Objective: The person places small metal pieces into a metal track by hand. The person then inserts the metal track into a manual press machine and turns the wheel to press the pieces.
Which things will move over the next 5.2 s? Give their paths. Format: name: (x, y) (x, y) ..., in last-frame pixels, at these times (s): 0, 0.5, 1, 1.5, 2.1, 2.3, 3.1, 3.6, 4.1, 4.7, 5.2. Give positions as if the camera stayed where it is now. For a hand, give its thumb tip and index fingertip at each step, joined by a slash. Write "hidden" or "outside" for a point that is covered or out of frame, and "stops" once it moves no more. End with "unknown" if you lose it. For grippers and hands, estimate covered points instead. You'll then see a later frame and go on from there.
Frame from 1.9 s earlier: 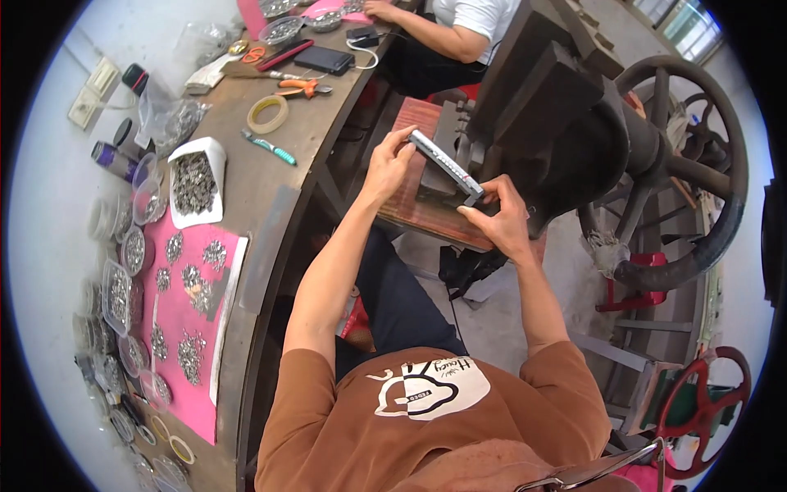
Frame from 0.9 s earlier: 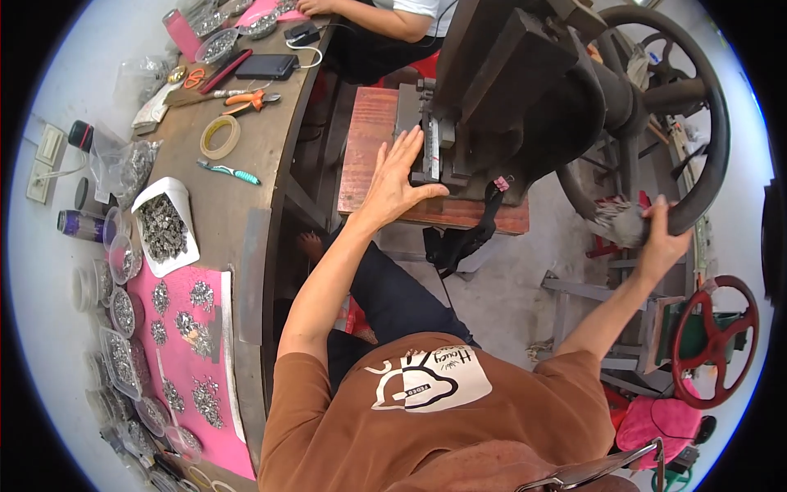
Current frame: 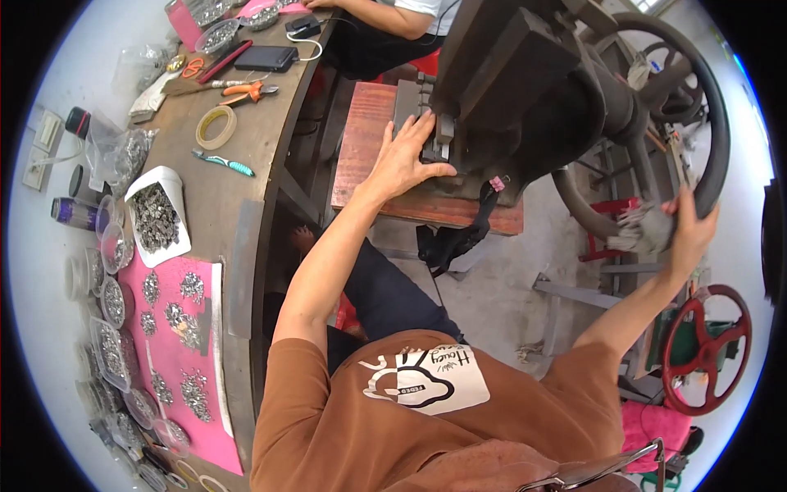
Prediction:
long hinged metal track: (443, 135) (437, 136) (423, 130) (423, 139) (250, 313) (242, 357) (231, 357) (235, 393) (239, 396) (242, 388) (242, 390)
large dark press wheel with rag: (642, 127) (641, 125) (654, 133) (586, 243) stops
left hand: (452, 175)/(431, 116) (445, 175)/(424, 114) (416, 114)/(412, 91) (407, 150)/(405, 131) (257, 324)/(236, 323) (251, 371)/(234, 374) (239, 368)/(222, 367) (250, 438)/(246, 425) (246, 376)/(217, 384) (248, 375)/(226, 380) (247, 376)/(226, 380)
right hand: (685, 181)/(689, 186) (671, 185)/(684, 192) (698, 71)/(711, 53) (632, 167)/(641, 158) (272, 288)/(249, 266) (247, 319)/(229, 323) (245, 340)/(215, 331) (239, 340)/(216, 331) (228, 347)/(220, 348) (194, 291)/(189, 290) (213, 292)/(211, 291)

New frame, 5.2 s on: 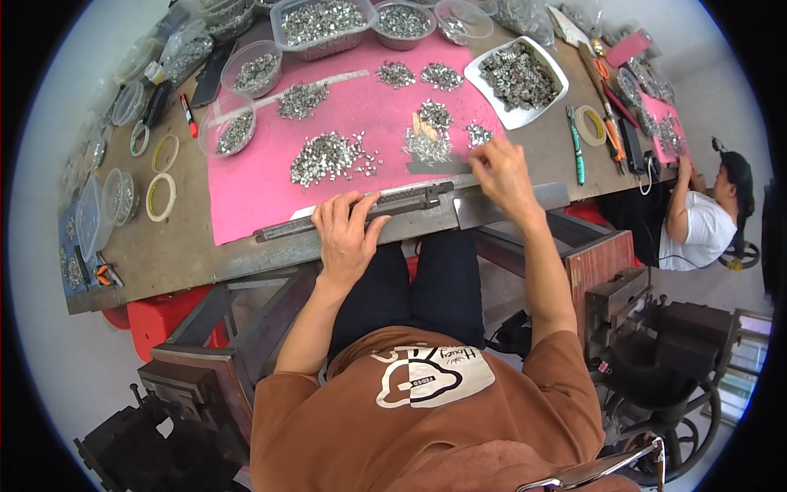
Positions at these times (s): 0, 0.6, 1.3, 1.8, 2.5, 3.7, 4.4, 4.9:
left hand: (385, 218)/(374, 195) (386, 215)/(376, 191) (388, 216)/(377, 190) (388, 216)/(377, 191) (418, 196)/(416, 189) (460, 165)/(471, 141) (464, 159)/(464, 154) (395, 180)/(399, 175)
right hand: (474, 160)/(475, 158) (462, 171)/(466, 166) (431, 191)/(433, 187) (432, 188)/(431, 181) (440, 182)/(439, 176) (481, 165)/(481, 156) (484, 166)/(486, 162) (488, 166)/(490, 161)

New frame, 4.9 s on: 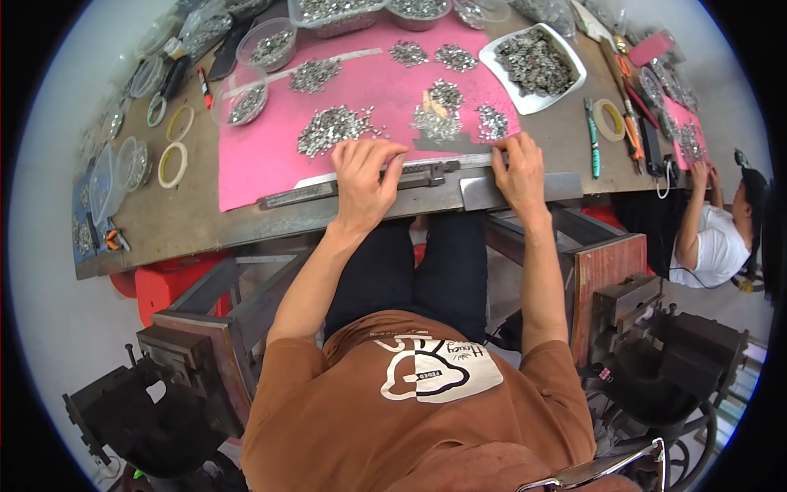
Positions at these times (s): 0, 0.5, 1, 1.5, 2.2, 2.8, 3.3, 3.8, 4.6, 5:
left hand: (399, 157)/(402, 151) (370, 183)/(369, 176) (378, 183)/(376, 176) (369, 180)/(356, 148) (348, 178)/(351, 155) (339, 154)/(334, 149) (340, 155)/(336, 149) (383, 176)/(381, 170) (332, 152)/(331, 146) (342, 145)/(339, 140)
right hand: (497, 150)/(499, 145) (491, 146)/(495, 142) (428, 172)/(429, 166) (430, 168)/(429, 159) (377, 155)/(369, 146) (381, 141)/(378, 136) (366, 144)/(367, 140) (400, 174)/(400, 166) (378, 138)/(382, 132) (385, 139)/(389, 135)

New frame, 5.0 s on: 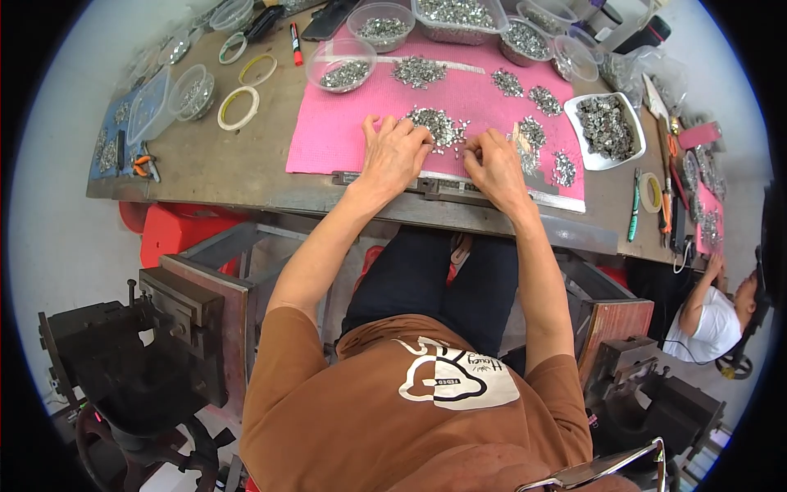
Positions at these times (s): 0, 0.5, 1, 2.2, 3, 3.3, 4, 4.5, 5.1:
left hand: (427, 146)/(426, 140) (427, 145)/(427, 140) (424, 145)/(423, 141) (454, 174)/(453, 171) (472, 190)/(474, 184) (473, 193)/(477, 184) (466, 185)/(466, 176) (426, 164)/(424, 158) (424, 152)/(426, 145)
right hand: (468, 153)/(472, 151) (489, 168)/(492, 165) (482, 192)/(484, 187) (496, 182)/(499, 177) (492, 195)/(492, 187) (496, 191)/(495, 182) (487, 191)/(493, 180) (475, 188)/(486, 175) (448, 153)/(447, 147)

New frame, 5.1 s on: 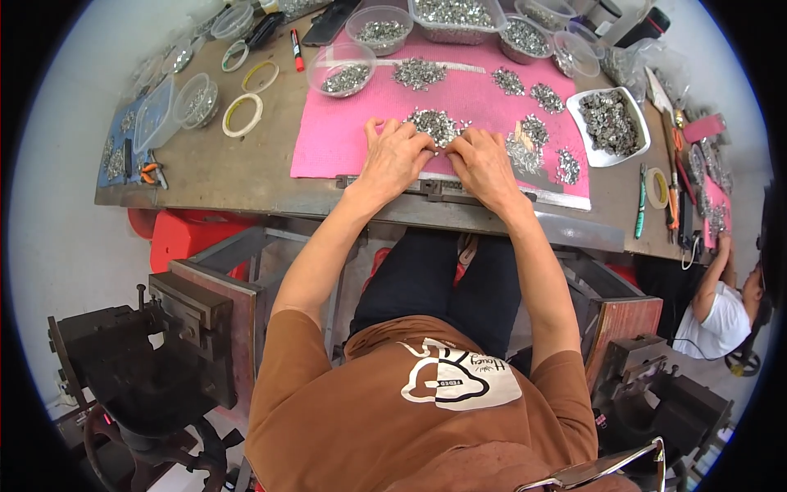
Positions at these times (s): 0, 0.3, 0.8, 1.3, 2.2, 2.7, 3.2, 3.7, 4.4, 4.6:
left hand: (427, 153)/(429, 147) (426, 154)/(425, 147) (465, 179)/(465, 173) (485, 191)/(488, 184) (446, 207)/(442, 192) (446, 202)/(442, 187) (450, 200)/(440, 174) (455, 164)/(455, 156) (460, 156)/(457, 149) (459, 156)/(457, 150)
right hand: (451, 154)/(450, 148) (450, 154)/(450, 149) (503, 176)/(505, 172) (503, 196)/(504, 190) (512, 215)/(527, 202) (515, 214)/(526, 199) (505, 207)/(517, 186) (503, 179)/(502, 167) (482, 153)/(483, 148) (484, 157)/(484, 152)

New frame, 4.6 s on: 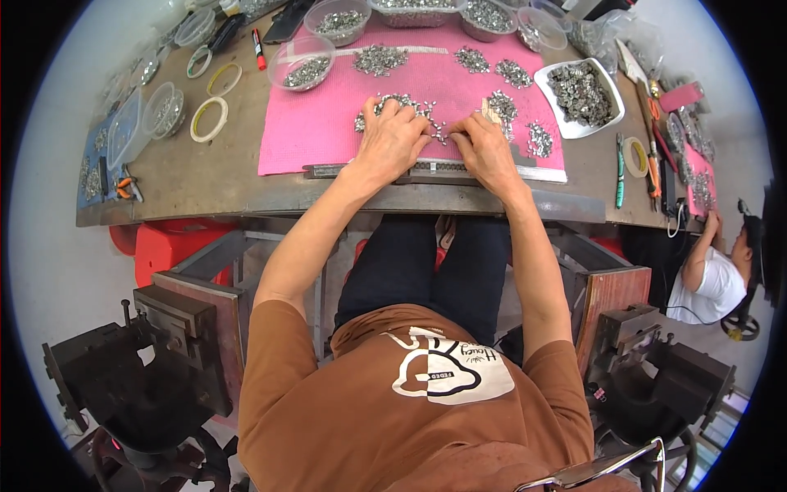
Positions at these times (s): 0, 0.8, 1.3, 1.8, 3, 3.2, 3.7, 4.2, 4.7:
left hand: (427, 138)/(424, 132) (432, 166)/(430, 160) (434, 165)/(431, 154) (436, 170)/(436, 157) (433, 140)/(435, 134) (435, 141)/(435, 136) (431, 145)/(428, 140) (435, 149)/(432, 143) (452, 173)/(449, 163)
right hand: (452, 137)/(453, 133) (452, 165)/(452, 159) (448, 140)/(454, 137) (454, 164)/(455, 160) (454, 139)/(454, 132) (460, 160)/(462, 155) (460, 147)/(461, 141) (451, 140)/(454, 137) (468, 164)/(466, 160)

